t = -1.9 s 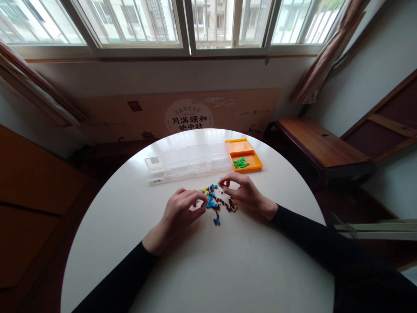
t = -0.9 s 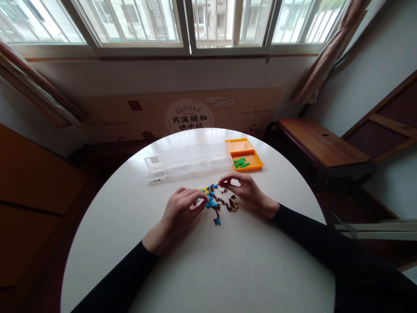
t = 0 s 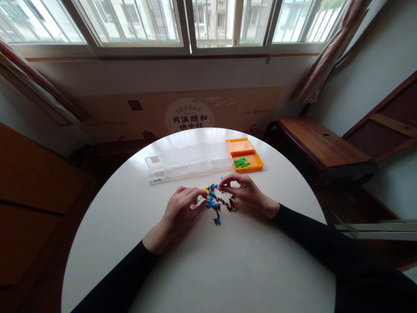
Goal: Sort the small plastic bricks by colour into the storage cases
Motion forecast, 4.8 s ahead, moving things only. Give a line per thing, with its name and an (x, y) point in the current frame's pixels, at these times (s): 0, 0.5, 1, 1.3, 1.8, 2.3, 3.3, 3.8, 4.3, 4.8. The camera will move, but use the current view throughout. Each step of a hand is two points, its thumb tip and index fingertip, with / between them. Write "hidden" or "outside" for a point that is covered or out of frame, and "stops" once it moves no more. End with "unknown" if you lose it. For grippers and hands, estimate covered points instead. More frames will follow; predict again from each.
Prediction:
small green brick: hidden hidden hidden (212, 193) (213, 194) (212, 195) (220, 186) (245, 160) hidden hidden
right hand: (220, 190)/(220, 188) (216, 196)/(216, 196) (216, 198)/(216, 196) (216, 196)/(212, 194) (216, 198)/(213, 196) (215, 199)/(213, 197) (221, 188)/(221, 187) (245, 160)/(246, 162) (242, 162)/(242, 164) (215, 200)/(213, 197)

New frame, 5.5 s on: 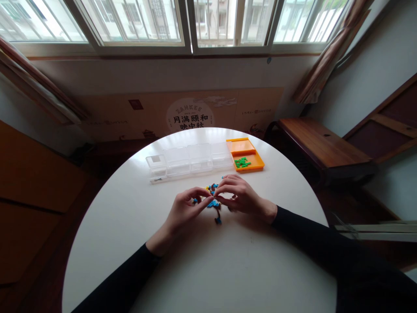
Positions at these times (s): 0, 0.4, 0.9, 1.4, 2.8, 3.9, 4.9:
left hand: (213, 198)/(211, 198) (213, 199)/(213, 199) (212, 199)/(211, 199) (206, 198)/(206, 198) (220, 225)/(217, 212) (208, 203)/(210, 205) (213, 190)/(211, 191)
right hand: (215, 199)/(215, 198) (216, 199)/(215, 199) (216, 200)/(217, 199) (222, 192)/(222, 192) (234, 213)/(233, 203) (222, 195)/(221, 195) (218, 188)/(218, 187)

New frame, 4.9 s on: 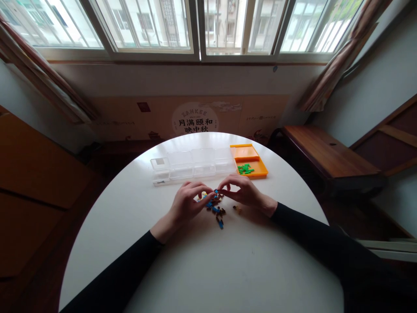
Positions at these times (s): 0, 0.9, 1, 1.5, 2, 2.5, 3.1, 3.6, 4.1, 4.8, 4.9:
small brown brick: hidden (214, 193) (215, 192) (227, 165) (226, 169) stops
small brown brick: hidden hidden hidden hidden hidden hidden hidden hidden (213, 193) (214, 191) (216, 184)
right hand: (220, 193)/(220, 192) (217, 198)/(216, 195) (217, 195)/(216, 193) (230, 164)/(230, 166) (229, 172)/(226, 173) (230, 179)/(226, 178) (226, 194)/(225, 196) (218, 193)/(219, 195) (216, 195)/(216, 196) (216, 195)/(216, 195) (219, 187)/(219, 187)

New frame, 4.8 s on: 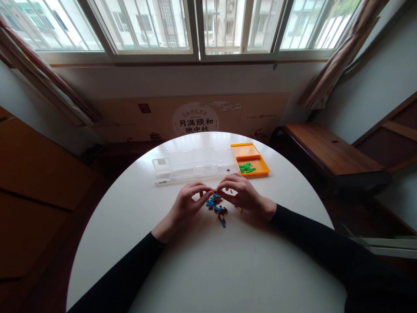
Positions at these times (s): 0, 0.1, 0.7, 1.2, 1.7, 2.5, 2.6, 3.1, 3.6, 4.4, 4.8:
small brown brick: (216, 190) (218, 184) (222, 172) stops
small brown brick: hidden hidden hidden hidden hidden hidden hidden hidden (215, 192) (215, 190) (222, 178)
left hand: (213, 193)/(214, 193) (212, 193)/(213, 192) (212, 195)/(215, 195) (211, 196)/(213, 195) (213, 198)/(215, 196) (214, 201)/(216, 199) (214, 202)/(216, 200) (214, 200)/(215, 200) (217, 199)/(214, 195) (213, 194)/(213, 193) (213, 194)/(213, 193)
right hand: (217, 194)/(218, 194) (220, 186)/(220, 187) (226, 167)/(225, 169) (233, 195)/(234, 193) (230, 187)/(230, 188) (229, 182)/(230, 183) (227, 192)/(227, 192) (224, 196)/(222, 196) (219, 193)/(219, 195) (218, 194)/(218, 192) (225, 179)/(226, 180)

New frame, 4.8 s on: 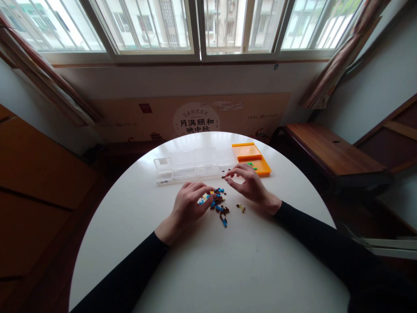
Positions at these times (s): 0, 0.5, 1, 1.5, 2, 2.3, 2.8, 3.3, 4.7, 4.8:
small brown brick: (223, 177) (233, 166) stops
small brown brick: hidden hidden hidden hidden hidden (218, 195) (217, 195) (228, 172) (234, 168) (234, 168)
right hand: (226, 179)/(227, 179) (237, 165)/(237, 166) (228, 192)/(228, 192) (225, 193)/(226, 194) (221, 196)/(223, 197) (219, 198)/(222, 198) (218, 199)/(220, 198) (229, 174)/(229, 176) (224, 188)/(223, 190) (224, 187)/(223, 188)

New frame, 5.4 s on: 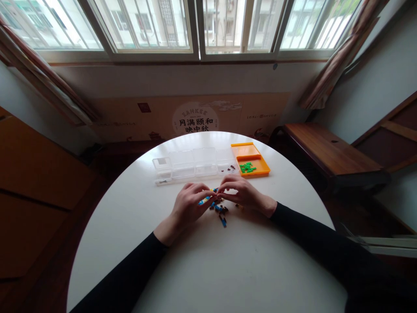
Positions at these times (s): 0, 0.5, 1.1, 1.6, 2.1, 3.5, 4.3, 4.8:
small brown brick: (216, 193) (216, 193) (231, 166) hidden hidden hidden hidden hidden
small brown brick: hidden hidden hidden hidden hidden (215, 191) (216, 190) (228, 169)
right hand: (218, 197)/(219, 197) (218, 197)/(219, 196) (233, 167)/(233, 169) (228, 178)/(227, 179) (221, 190)/(217, 191) (218, 192)/(218, 194) (218, 193)/(218, 193) (231, 168)/(231, 170)

